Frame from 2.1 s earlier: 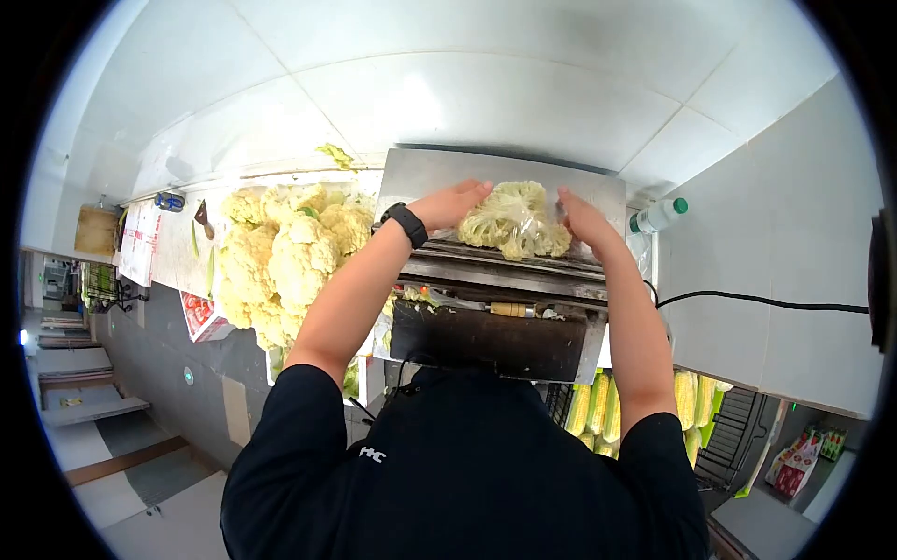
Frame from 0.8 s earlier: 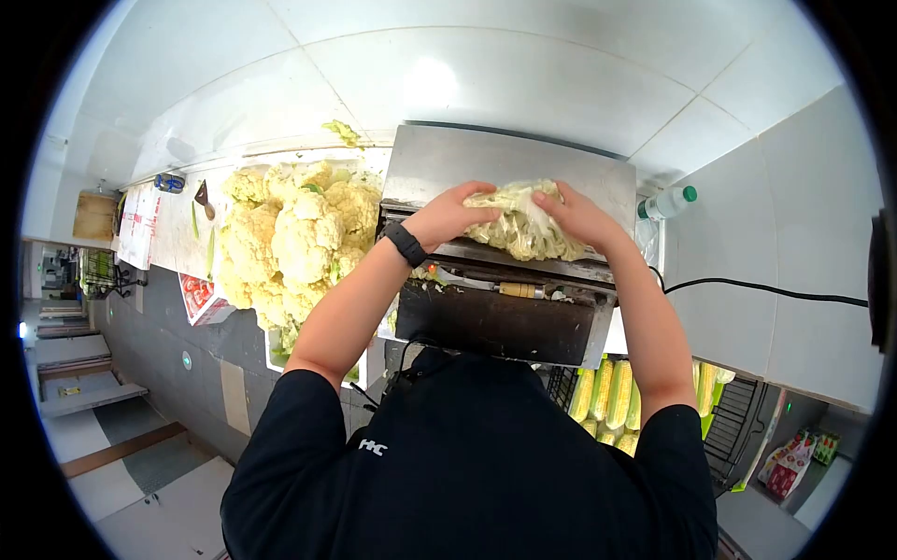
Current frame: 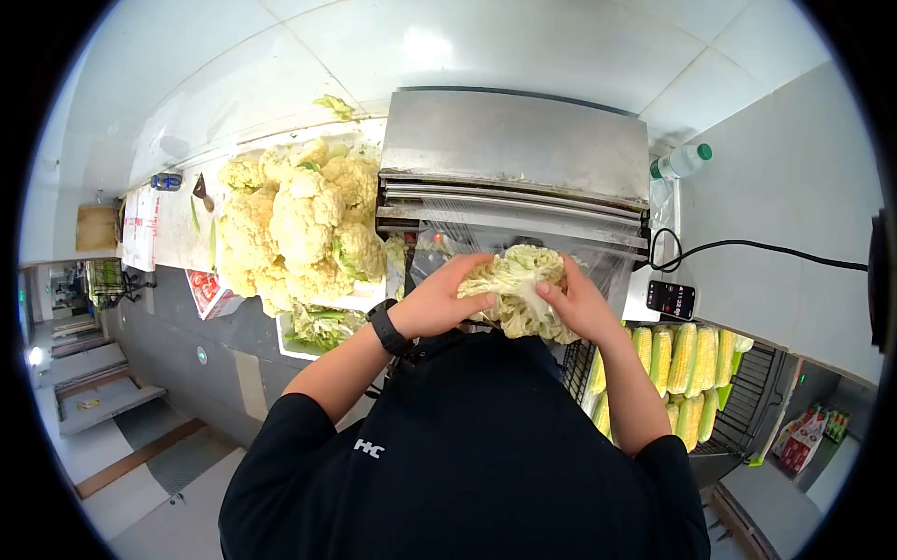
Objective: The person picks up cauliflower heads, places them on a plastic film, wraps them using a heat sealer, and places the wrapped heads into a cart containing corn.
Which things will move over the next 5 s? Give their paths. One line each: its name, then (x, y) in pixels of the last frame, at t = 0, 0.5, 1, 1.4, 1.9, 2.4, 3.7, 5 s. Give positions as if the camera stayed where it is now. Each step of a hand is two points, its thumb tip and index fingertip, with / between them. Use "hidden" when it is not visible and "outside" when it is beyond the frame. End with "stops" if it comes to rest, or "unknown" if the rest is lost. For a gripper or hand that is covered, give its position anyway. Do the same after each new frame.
cauliflower head: (521, 291) (520, 292) (510, 330) (481, 359) (533, 397) (549, 446) hidden (533, 445)
clear plastic film sheet: (521, 252) (524, 269) (507, 318) (479, 356) (482, 381) (544, 456) (468, 497) (498, 486)
left hand: (492, 294)/(490, 254) (496, 293)/(491, 258) (489, 298)/(481, 288) (462, 337)/(452, 309) (459, 364)/(453, 370) (550, 432)/(567, 419) (429, 471)/(450, 450) (431, 489)/(435, 505)
right hand: (535, 285)/(553, 252) (527, 307)/(554, 248) (516, 323)/(518, 302) (495, 355)/(493, 341) (540, 396)/(522, 385) (561, 445)/(535, 431) unknown

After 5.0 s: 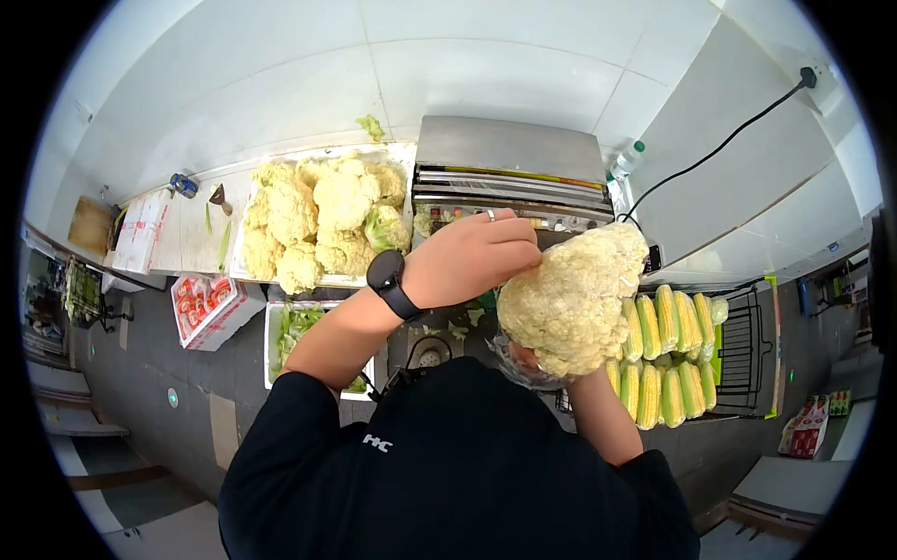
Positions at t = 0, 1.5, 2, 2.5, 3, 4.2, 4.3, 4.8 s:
cauliflower head: (573, 300) (511, 178) (521, 203) (558, 235) (563, 264) (535, 292) (531, 295) (523, 299)
clear plastic film sheet: (561, 308) (567, 249) (585, 244) (572, 241) (565, 264) (535, 292) (531, 295) (523, 299)
left hand: (518, 258)/(528, 255) (474, 179)/(472, 163) (451, 184)/(495, 171) (479, 203)/(533, 191) (506, 218)/(564, 224) (496, 234)/(523, 234) (497, 238)/(522, 239) (524, 247)/(539, 235)
right hand: (585, 273)/(551, 258) (596, 278)/(596, 261) (640, 246)/(627, 254) (608, 215)/(604, 214) (576, 233)/(581, 203) (577, 289)/(549, 265) (575, 286)/(545, 266) (583, 283)/(548, 256)

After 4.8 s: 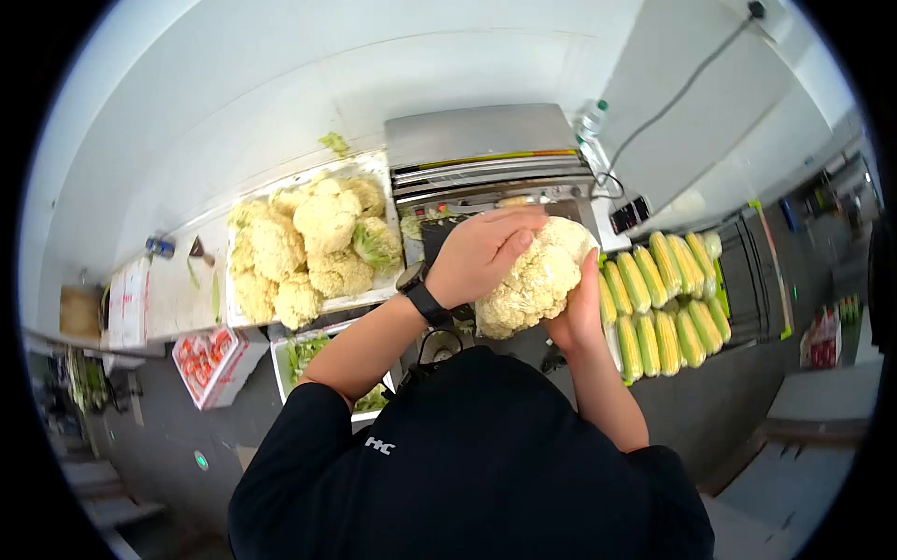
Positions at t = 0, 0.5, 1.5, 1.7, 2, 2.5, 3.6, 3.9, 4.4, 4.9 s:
cauliflower head: (535, 277) (587, 302) (695, 407) (712, 397) (721, 374) (739, 278) (717, 254) stops
clear plastic film sheet: (535, 277) (590, 303) (708, 412) (725, 399) (732, 374) (745, 278) (725, 253) (739, 251) hidden hidden
left hand: (529, 226)/(539, 211) (569, 251)/(590, 257) (727, 356)/(717, 384) unknown
right hand: (589, 247)/(548, 230) (662, 313)/(616, 285) (721, 431)/(720, 403) (744, 410)/(733, 390) (746, 379)/(734, 368) (758, 284)/(751, 278) (733, 261)/(726, 260) (747, 270)/(748, 261) (568, 345)/(559, 325) (409, 264)/(405, 243)

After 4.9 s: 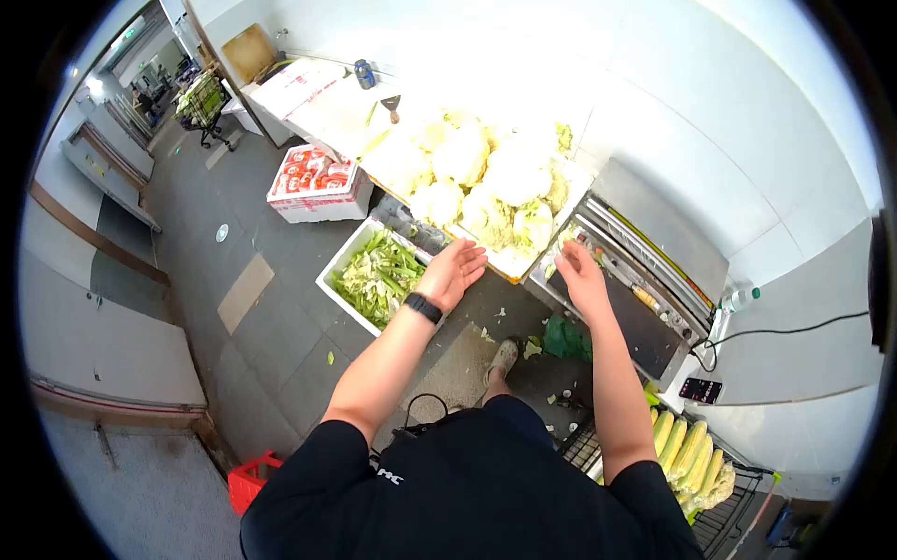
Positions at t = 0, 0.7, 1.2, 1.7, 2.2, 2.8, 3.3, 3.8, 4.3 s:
cauliflower head: (519, 171) (519, 166) (569, 135) (606, 187) (691, 240) (687, 226) (685, 233) (687, 225) (678, 224)
left hand: (461, 234)/(476, 241) (501, 170)/(507, 178) (547, 150)/(552, 122) (584, 153)/(601, 170) (684, 220)/(681, 208) (683, 225)/(677, 213) (679, 211)/(665, 203) (678, 226)/(683, 202) (665, 220)/(662, 194)
right hand: (558, 255)/(565, 241) (530, 150)/(543, 163) (585, 139)/(555, 129) (652, 201)/(619, 204) (700, 252)/(705, 256) (703, 217)/(706, 211) (686, 231)/(692, 206) (684, 251)/(707, 227) (686, 246)/(709, 221)

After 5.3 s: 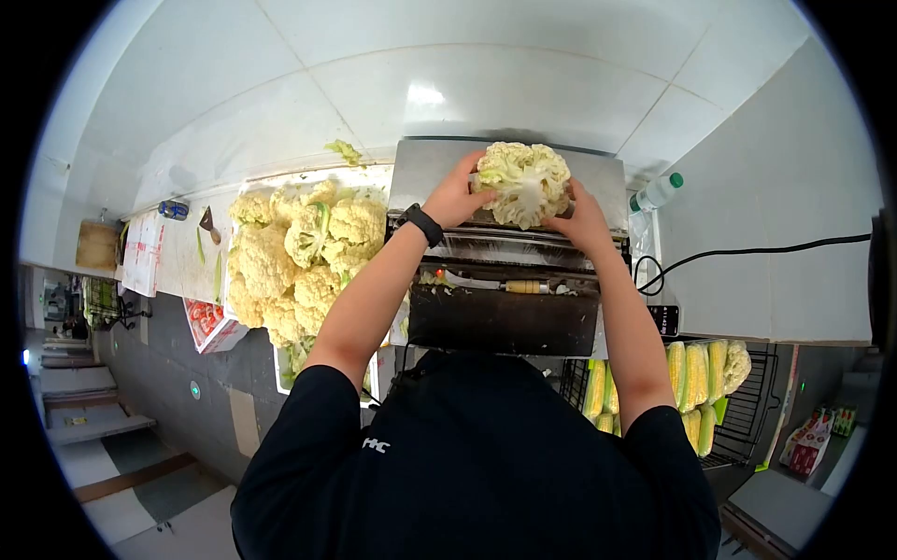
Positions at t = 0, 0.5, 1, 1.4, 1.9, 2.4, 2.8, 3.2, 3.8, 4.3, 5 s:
clear plastic film sheet: hidden hidden hidden hidden hidden (519, 249) (527, 250) (525, 250) (530, 244) (529, 249) (537, 191)
left hand: (497, 192)/(484, 149) (491, 191)/(482, 151) (486, 196)/(477, 165) (501, 197)/(503, 167) (496, 197)/(502, 169) (420, 242)/(429, 239) (431, 238)/(433, 237) (426, 228)/(427, 226) (431, 223)/(431, 217) (428, 245)/(430, 241) (378, 164)/(377, 164)
right hand: (545, 218)/(566, 176) (546, 217)/(562, 176) (536, 208)/(554, 155) (549, 226)/(569, 185) (547, 230)/(566, 188) (613, 254)/(613, 245) (623, 265)/(618, 258) (623, 269)/(619, 259) (625, 254)/(626, 247) (626, 260)/(627, 255) (703, 207)/(705, 206)

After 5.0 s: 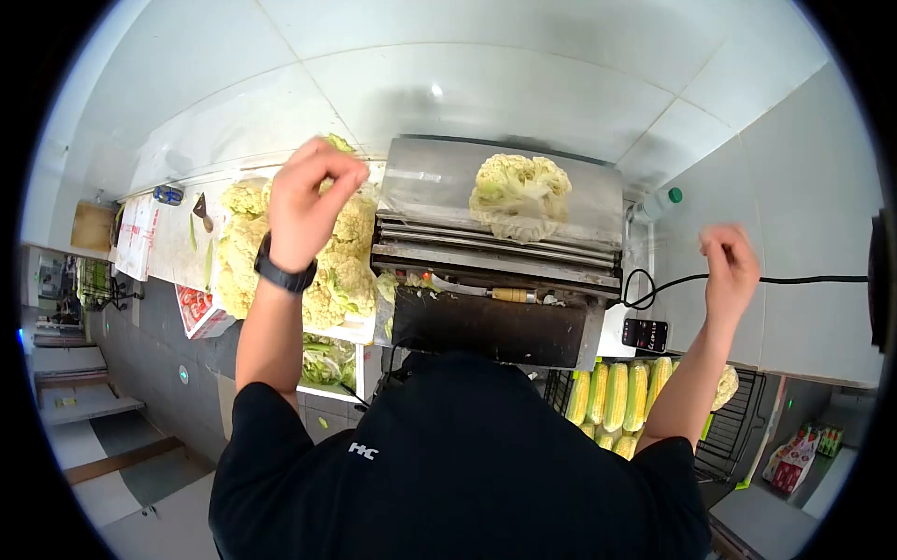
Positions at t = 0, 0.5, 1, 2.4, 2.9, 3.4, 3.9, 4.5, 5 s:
cauliflower head: (520, 196) (520, 196) (520, 196) (520, 196) (520, 196) (524, 197) (522, 204) (510, 309) (498, 335)
clear plastic film sheet: (526, 207) (527, 168) (519, 194) (523, 198) (520, 197) (525, 201) (522, 213) (506, 286) (505, 310)
left hand: (362, 170)/(360, 170) (431, 87)/(433, 92) (437, 139)/(435, 142) (497, 155)/(477, 167) (503, 139)/(505, 158) (502, 193)/(486, 147) (511, 217)/(487, 161) (497, 321)/(479, 261) (494, 341)/(481, 285)
right hand: (701, 231)/(703, 230) (641, 132)/(637, 133) (605, 161)/(606, 164) (579, 147)/(570, 141) (578, 152)/(563, 154) (551, 203)/(571, 150) (534, 225)/(552, 165) (522, 328)/(556, 269) (512, 352)/(541, 300)

